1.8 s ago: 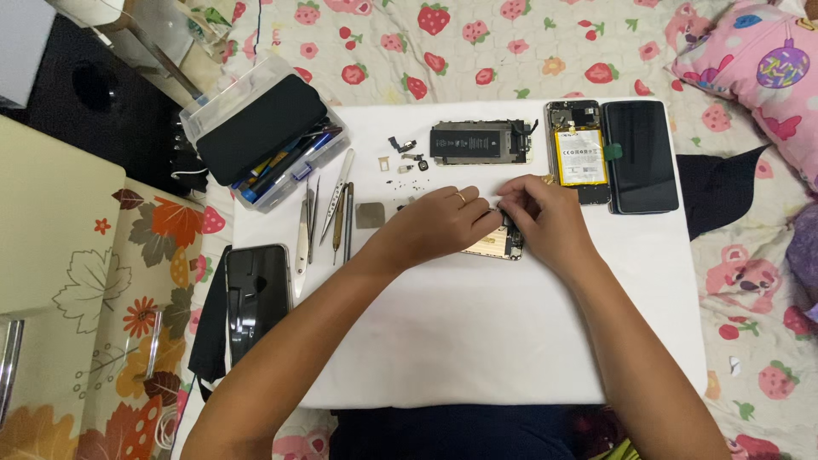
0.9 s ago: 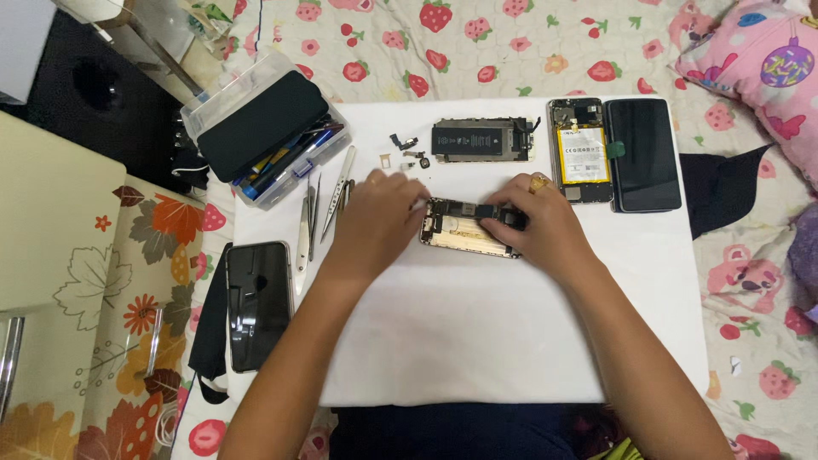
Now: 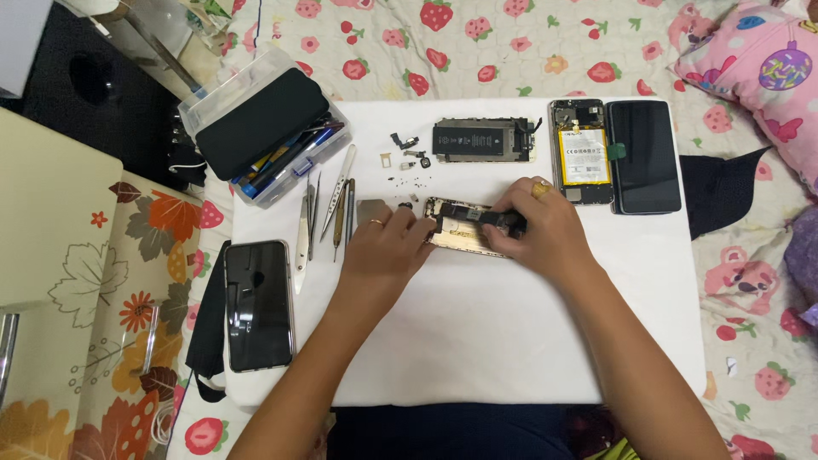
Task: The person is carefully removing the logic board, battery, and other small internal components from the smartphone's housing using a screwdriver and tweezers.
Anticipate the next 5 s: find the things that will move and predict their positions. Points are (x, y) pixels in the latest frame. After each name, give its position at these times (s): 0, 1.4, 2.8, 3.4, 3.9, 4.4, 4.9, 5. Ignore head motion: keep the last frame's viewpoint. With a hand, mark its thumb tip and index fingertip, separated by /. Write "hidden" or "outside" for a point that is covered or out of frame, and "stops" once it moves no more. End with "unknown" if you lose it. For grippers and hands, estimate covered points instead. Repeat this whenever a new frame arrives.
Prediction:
gold phone housing: (470, 233) (470, 231) (463, 233) (471, 214) (480, 226) (488, 224) stops
phone logic board: (476, 215) (490, 193) (482, 170) stops
left hand: (430, 239)/(426, 228) (458, 160)/(462, 150) (459, 178)/(456, 161) (451, 205)/(440, 169) (445, 211)/(448, 179) (444, 209)/(455, 172) (438, 196)/(458, 177) (438, 196)/(458, 179)
right hand: (485, 225)/(499, 213) (533, 190)/(512, 203) (466, 262)/(472, 217) (473, 236)/(491, 207) (491, 210)/(463, 189) (510, 202)/(468, 188) (511, 212)/(461, 198) (510, 221)/(460, 198)

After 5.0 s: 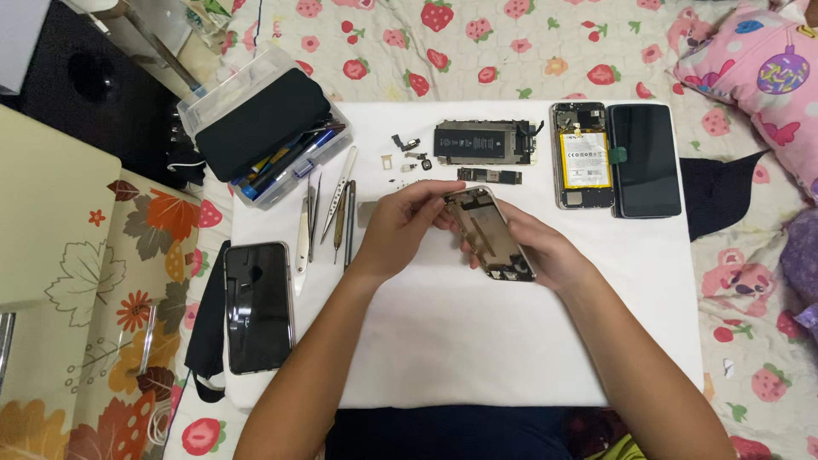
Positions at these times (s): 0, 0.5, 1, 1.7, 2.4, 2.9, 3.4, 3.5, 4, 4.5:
gold phone housing: (489, 234) (492, 231) (497, 237) (483, 242) (481, 259) stops
brass-colored screwdriver: (340, 218) (340, 218) (340, 218) (341, 207) (342, 197) (385, 176) (445, 205) (445, 205) hidden hidden
left hand: (440, 199)/(461, 182) (441, 202)/(456, 184) (449, 206)/(458, 188) (414, 178)/(418, 172) (338, 211)/(331, 213) (399, 190)/(385, 166) (448, 220)/(442, 179) (447, 220)/(440, 179) (454, 229)/(471, 202) (456, 218)/(473, 193)
right hand: (512, 225)/(462, 201) (518, 206)/(462, 212) (516, 197)/(464, 233) (481, 233)/(458, 207) (480, 235)/(471, 222) (483, 230)/(474, 221) stops

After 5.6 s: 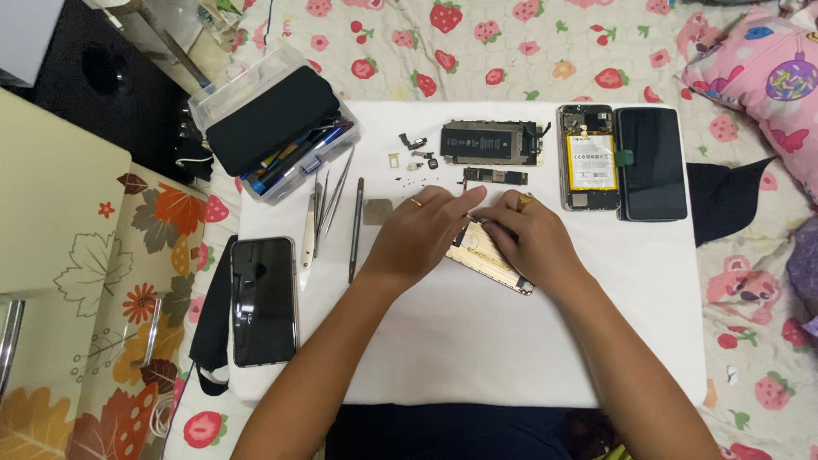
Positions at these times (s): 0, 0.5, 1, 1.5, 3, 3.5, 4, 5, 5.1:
brass-colored screwdriver: hidden hidden hidden (457, 207) (444, 196) (449, 199) (454, 202) (449, 201) (445, 199)
left hand: (464, 216)/(474, 195) (462, 217)/(473, 191) (462, 217)/(471, 188) (465, 216)/(467, 183) (452, 210)/(446, 165) (460, 223)/(488, 202) (459, 213)/(464, 183) (459, 210)/(455, 177) (457, 209)/(448, 174)

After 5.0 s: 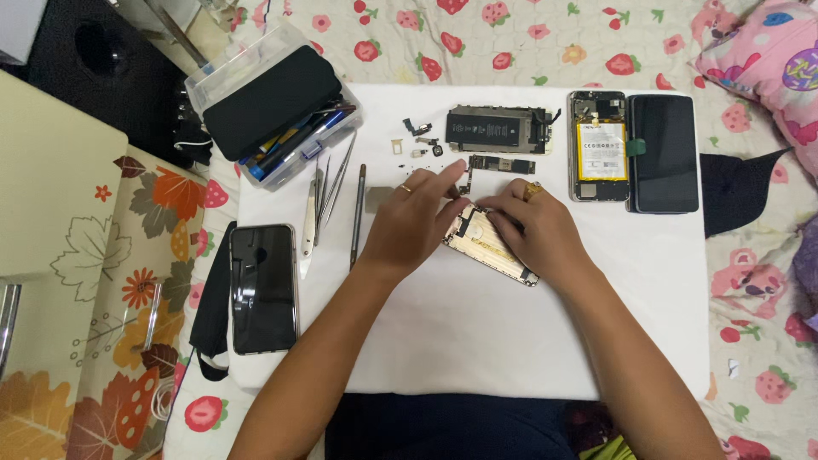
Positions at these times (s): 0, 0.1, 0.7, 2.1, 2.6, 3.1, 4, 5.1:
gold phone housing: (489, 244) (491, 244) (470, 240) (476, 262) (519, 236) (523, 233) (511, 248) (524, 260)
brass-colored screwdriver: (454, 190) (450, 189) (434, 181) (412, 174) (398, 170) (410, 177) hidden hidden
left hand: (464, 200)/(461, 166) (462, 199)/(454, 162) (447, 189)/(430, 148) (419, 181)/(380, 136) (403, 172)/(354, 129) (415, 179)/(361, 131) (503, 222)/(500, 217) (518, 173)/(547, 135)
right hand: (494, 215)/(485, 206) (494, 215)/(485, 207) (467, 220)/(461, 209) (477, 238)/(481, 217) (521, 195)/(496, 189) (571, 172)/(491, 160) (558, 182)/(477, 174) (535, 186)/(481, 225)

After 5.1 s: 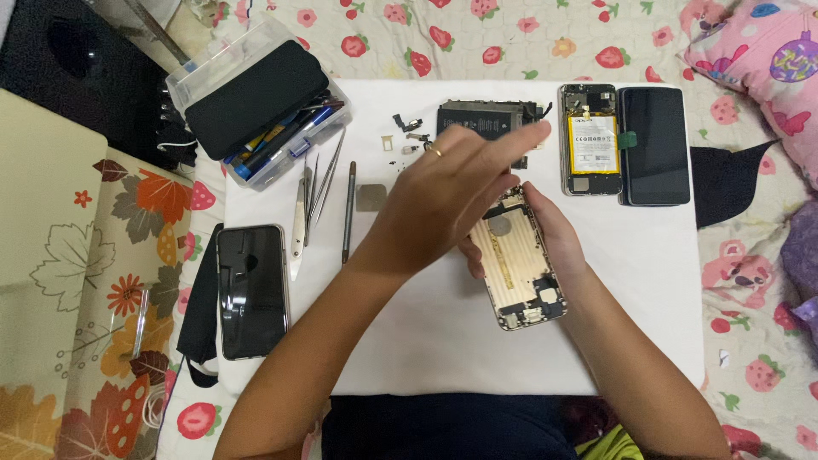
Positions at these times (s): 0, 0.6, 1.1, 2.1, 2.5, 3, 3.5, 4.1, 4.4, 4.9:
gold phone housing: (516, 258) (523, 261) (520, 258) (514, 262) (510, 262) (496, 257) (496, 252) (498, 254) (501, 257) (509, 257)
brass-colored screwdriver: hidden (493, 153) (499, 160) (504, 161) (493, 170) (474, 175) (457, 179) (454, 180) (447, 181) (436, 179)
left hand: (509, 169)/(537, 130) (524, 153)/(543, 109) (508, 151)/(541, 109) (500, 170)/(542, 125) (489, 175)/(527, 128) (489, 192)/(507, 152) (473, 188)/(462, 143) (466, 186)/(450, 138) (461, 186)/(437, 132) (457, 187)/(418, 118)
right hand: (527, 182)/(473, 223) (518, 187)/(461, 214) (513, 189)/(460, 211) (510, 187)/(459, 240) (505, 188)/(459, 232) (506, 190)/(458, 226) (508, 187)/(456, 198) (519, 184)/(456, 203) (520, 186)/(455, 196) (526, 181)/(455, 185)

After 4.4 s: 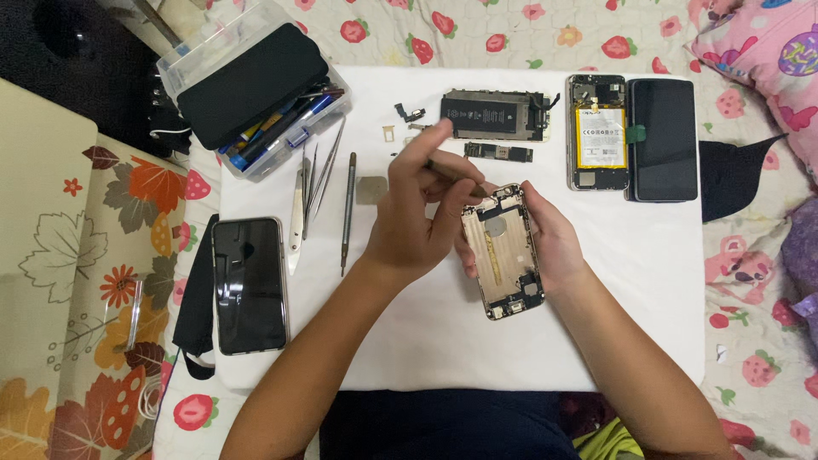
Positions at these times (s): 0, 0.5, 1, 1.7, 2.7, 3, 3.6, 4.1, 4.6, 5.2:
gold phone housing: (505, 253) (514, 253) (522, 262) (524, 265) (521, 265) (522, 265) (529, 263) (530, 256) (526, 252) (502, 240)
brass-colored screwdriver: (454, 175) (442, 173) (455, 196) hidden hidden hidden hidden hidden hidden hidden
left hand: (467, 180)/(444, 124) (464, 181)/(424, 109) (456, 194)/(423, 138) (520, 245)/(498, 247) (504, 258)/(497, 244) (504, 256)/(497, 243) (515, 246)/(522, 227) (513, 246)/(525, 223) (505, 244)/(500, 223) (483, 215)/(497, 213)
right hand: (526, 180)/(459, 190) (533, 176)/(458, 179) (537, 175)/(475, 205) (513, 187)/(463, 216) (511, 199)/(465, 237) (512, 197)/(464, 232) (516, 199)/(473, 224) (516, 187)/(472, 211) (512, 200)/(487, 219) (486, 206)/(473, 192)

